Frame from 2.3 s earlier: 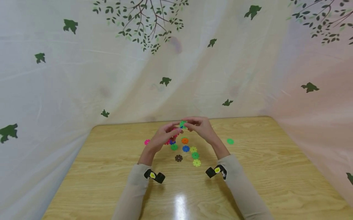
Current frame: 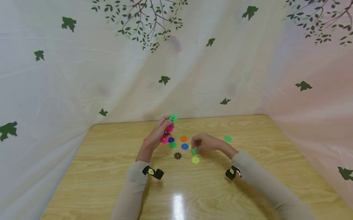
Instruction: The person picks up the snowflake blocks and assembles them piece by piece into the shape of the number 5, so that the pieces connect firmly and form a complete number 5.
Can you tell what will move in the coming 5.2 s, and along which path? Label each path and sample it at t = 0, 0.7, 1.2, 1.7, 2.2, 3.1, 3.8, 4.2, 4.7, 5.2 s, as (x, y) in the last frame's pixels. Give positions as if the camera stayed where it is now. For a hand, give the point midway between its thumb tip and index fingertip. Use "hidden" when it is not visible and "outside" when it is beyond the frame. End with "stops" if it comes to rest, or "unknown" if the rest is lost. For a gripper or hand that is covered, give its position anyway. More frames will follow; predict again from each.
multicolored snowflake block assembly: (169, 129) (171, 130) (172, 132) (169, 128) (169, 127) (169, 127) (171, 127) (171, 124) (172, 118) (169, 119)
green snowflake block: (195, 151) (190, 134) (188, 125) (182, 131) (175, 136) (172, 138) (173, 138) (174, 135) (179, 131) (174, 132)
left hand: (173, 120) (174, 121) (175, 122) (170, 117) (168, 116) (169, 115) (171, 116) (171, 114) stops
right hand: (195, 150) (190, 133) (190, 125) (184, 131) (177, 136) (173, 138) (173, 139) (176, 135) (178, 131) (186, 140)

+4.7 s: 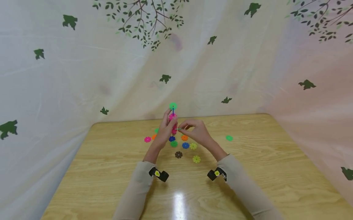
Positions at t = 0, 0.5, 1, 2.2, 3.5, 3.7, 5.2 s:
yellow snowflake block: (196, 159) (196, 159) (196, 159) (195, 158) (189, 139) (187, 132) (182, 130)
right hand: (179, 130) (187, 139) (195, 150) (195, 158) (189, 137) (188, 132) (183, 128)

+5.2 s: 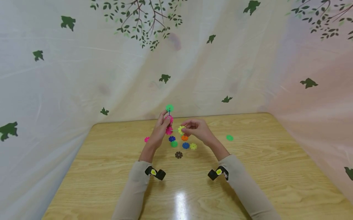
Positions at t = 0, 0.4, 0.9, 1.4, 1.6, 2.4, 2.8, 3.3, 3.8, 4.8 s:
left hand: (170, 113) (171, 113) (175, 117) (179, 124) (180, 124) (181, 123) (181, 126) (180, 128) (178, 125) (177, 126)
right hand: (182, 128) (182, 128) (185, 126) (185, 126) (185, 125) (185, 125) (184, 125) (185, 125) (191, 134) (194, 146)

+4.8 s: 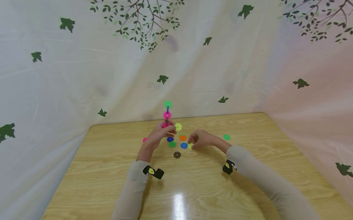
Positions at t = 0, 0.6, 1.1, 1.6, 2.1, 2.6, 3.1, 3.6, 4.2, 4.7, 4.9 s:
yellow snowflake block: (191, 146) (194, 146) (192, 135) (188, 125) (187, 124) (185, 123) (185, 123) (184, 124) stops
right hand: (192, 146) (194, 146) (191, 134) (189, 124) (188, 123) (187, 123) (186, 123) (185, 124) (186, 127) stops

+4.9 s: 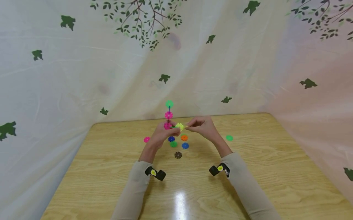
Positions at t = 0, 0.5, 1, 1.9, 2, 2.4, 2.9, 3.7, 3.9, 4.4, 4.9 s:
multicolored snowflake block assembly: (169, 116) (170, 116) (168, 115) (162, 113) stops
green snowflake block: (174, 127) (175, 128) (173, 127) (166, 125) stops
yellow snowflake block: (180, 127) (181, 128) (179, 126) (172, 125) stops
yellow snowflake block: (186, 126) (187, 127) (185, 126) (179, 126) stops
light blue snowflake block: (185, 146) (185, 146) (185, 146) (185, 146) (185, 146) (184, 146) (186, 145) (188, 128) (187, 126) stops
left hand: (179, 128) (179, 129) (179, 127) (172, 126) stops
right hand: (187, 127) (188, 128) (185, 127) (187, 140) (187, 142) (185, 145) (186, 146) (188, 126) (188, 124) stops

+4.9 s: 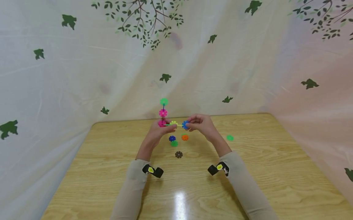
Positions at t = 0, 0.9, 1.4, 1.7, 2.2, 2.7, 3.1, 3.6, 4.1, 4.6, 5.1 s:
multicolored snowflake block assembly: (163, 113) (162, 113) (163, 112) (162, 111) (164, 108) (173, 104) (174, 105) (173, 105) (174, 107) stops
green snowflake block: (168, 125) (167, 125) (168, 124) (167, 123) (166, 120) (170, 111) (169, 110) (167, 111) (168, 112) stops
yellow snowflake block: (174, 124) (173, 123) (174, 123) (173, 122) (172, 120) (173, 115) (172, 115) (170, 116) stops
yellow snowflake block: (180, 125) (180, 124) (180, 123) (179, 123) (177, 123) (176, 120) (175, 121) (172, 121) stops
light blue snowflake block: (186, 125) (185, 124) (185, 123) (185, 123) (183, 126) (179, 125) (178, 126) (174, 127) (173, 129) stops
left hand: (175, 125) (175, 124) (176, 124) (175, 123) (174, 121) (175, 115) (174, 116) (172, 116) stops
right hand: (187, 123) (187, 121) (187, 121) (186, 121) (185, 124) (182, 126) (181, 127) (181, 136) (180, 149) (180, 154) (183, 154)

